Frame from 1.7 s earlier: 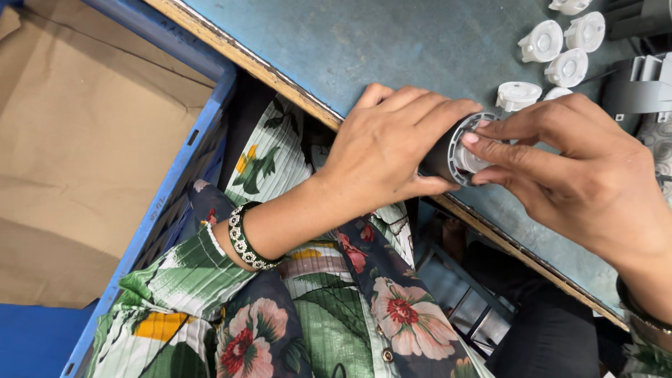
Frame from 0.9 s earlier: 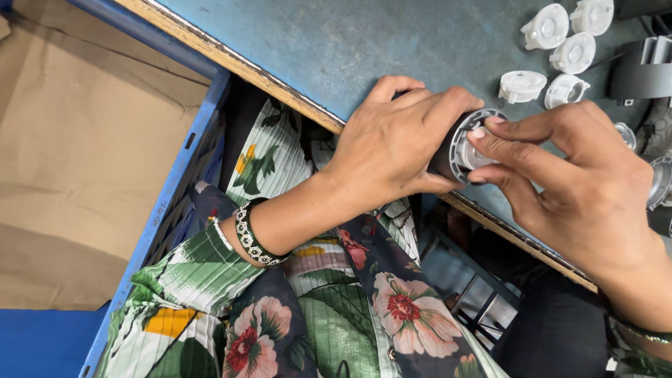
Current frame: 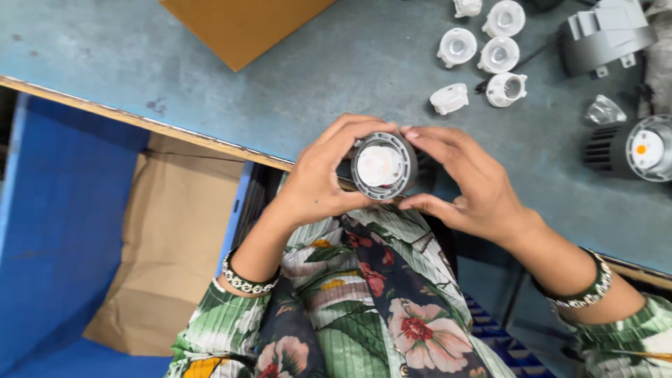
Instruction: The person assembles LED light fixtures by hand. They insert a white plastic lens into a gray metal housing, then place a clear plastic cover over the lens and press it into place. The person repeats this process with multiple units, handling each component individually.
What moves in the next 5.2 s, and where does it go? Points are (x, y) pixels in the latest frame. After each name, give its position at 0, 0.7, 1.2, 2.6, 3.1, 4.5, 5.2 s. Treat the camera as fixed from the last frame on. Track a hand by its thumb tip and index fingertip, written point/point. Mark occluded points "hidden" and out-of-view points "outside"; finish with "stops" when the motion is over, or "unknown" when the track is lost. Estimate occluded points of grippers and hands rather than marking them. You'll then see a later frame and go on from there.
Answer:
gray metal LED housing: (385, 165) (409, 176) (404, 178) (409, 178) stops
white plastic lens: (379, 166) (405, 172) (400, 172) (413, 172) stops
left hand: (383, 197)/(388, 126) (380, 199)/(398, 159) (386, 194)/(398, 151) (399, 187)/(412, 154) (402, 195)/(400, 160) (400, 203)/(418, 159) (403, 197)/(420, 158)
right hand: (403, 206)/(414, 136) (410, 193)/(415, 136) (407, 198)/(408, 141) (410, 192)/(413, 140) stops

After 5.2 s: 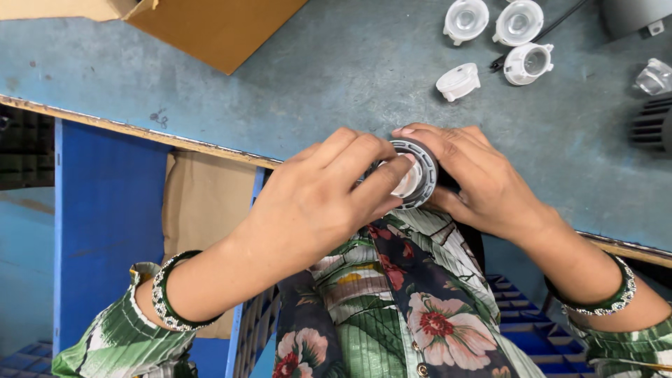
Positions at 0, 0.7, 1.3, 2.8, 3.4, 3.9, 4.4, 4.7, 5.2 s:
gray metal LED housing: (411, 173) (419, 169) (427, 171) (377, 162) (373, 155) (377, 154) (382, 153) (388, 150) (383, 157)
white plastic lens: (404, 174) (416, 167) (426, 159) (385, 162) (371, 158) (371, 154) (383, 151) (382, 150) (385, 158)
left hand: (393, 199)/(405, 159) (404, 186)/(413, 157) (398, 185)/(417, 161) (389, 215)/(362, 114) (392, 190)/(358, 116) (393, 188)/(361, 114) (398, 192)/(365, 110) (402, 186)/(369, 108) (396, 190)/(371, 111)
right hand: (417, 189)/(410, 134) (415, 195)/(416, 131) (425, 192)/(418, 130) (395, 194)/(415, 133) (384, 177)/(361, 143) (384, 174)/(362, 145) (391, 170)/(382, 144) (386, 168)/(376, 137) (430, 168)/(442, 120)

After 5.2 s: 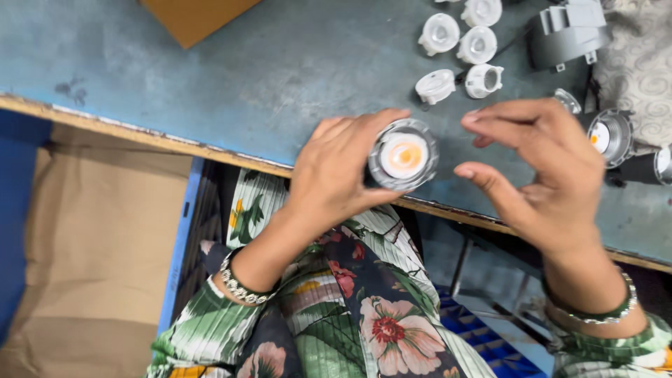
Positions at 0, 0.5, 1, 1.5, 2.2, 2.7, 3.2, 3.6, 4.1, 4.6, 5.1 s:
gray metal LED housing: (402, 155) (395, 154) (402, 144) (394, 152) (408, 151) (392, 169) (399, 166) (404, 169) (400, 170) (416, 163) (404, 164)
white plastic lens: (404, 156) (393, 155) (407, 144) (400, 150) (406, 149) (388, 167) (395, 165) (412, 162) (415, 166) (415, 164) (403, 166)
left hand: (407, 189)/(402, 108) (407, 190)/(412, 112) (408, 179)/(400, 103) (404, 185)/(388, 107) (384, 142)/(380, 100) (395, 165)/(380, 138) (400, 172)/(381, 135) (409, 185)/(407, 140) (411, 188)/(413, 144) (417, 187)/(412, 142) (406, 166)/(407, 142)
right hand: (455, 167)/(477, 122) (439, 183)/(453, 152) (410, 175)/(424, 121) (412, 176)/(401, 127) (402, 198)/(457, 153) (405, 202)/(456, 144) (404, 198)/(428, 148) (402, 207)/(440, 135) (403, 207)/(432, 138) (411, 199)/(447, 142) (402, 196)/(415, 165)

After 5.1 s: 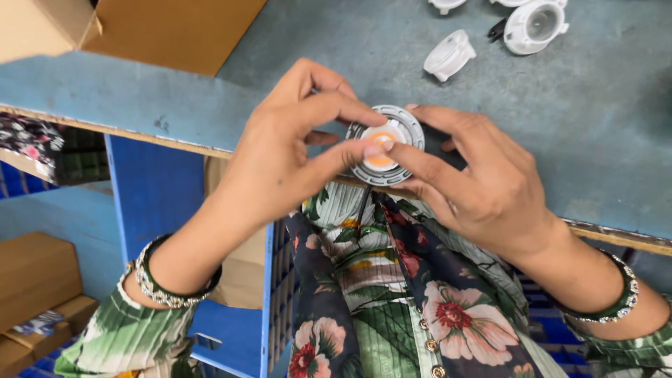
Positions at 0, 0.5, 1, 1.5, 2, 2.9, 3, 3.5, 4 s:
gray metal LED housing: (384, 145) (367, 151) (366, 152) (379, 139) (354, 162) (354, 172) (348, 171) (341, 173) (347, 170)
white plastic lens: (382, 147) (367, 151) (364, 156) (376, 144) (356, 162) (356, 172) (350, 171) (343, 173) (348, 168)
left hand: (378, 150)/(378, 118) (352, 141)/(366, 114) (357, 138)/(359, 118) (371, 123)/(367, 103) (340, 152)/(333, 134) (316, 178)/(310, 149) (313, 187)/(309, 151) (313, 177)/(311, 142) (316, 172)/(316, 139)
right hand: (403, 178)/(395, 144) (389, 180)/(377, 164) (366, 194)/(372, 169) (382, 187)/(394, 169) (373, 190)/(382, 184) (391, 184)/(396, 187) (389, 185)/(393, 186) (371, 192)/(379, 194) (377, 191)/(387, 191)

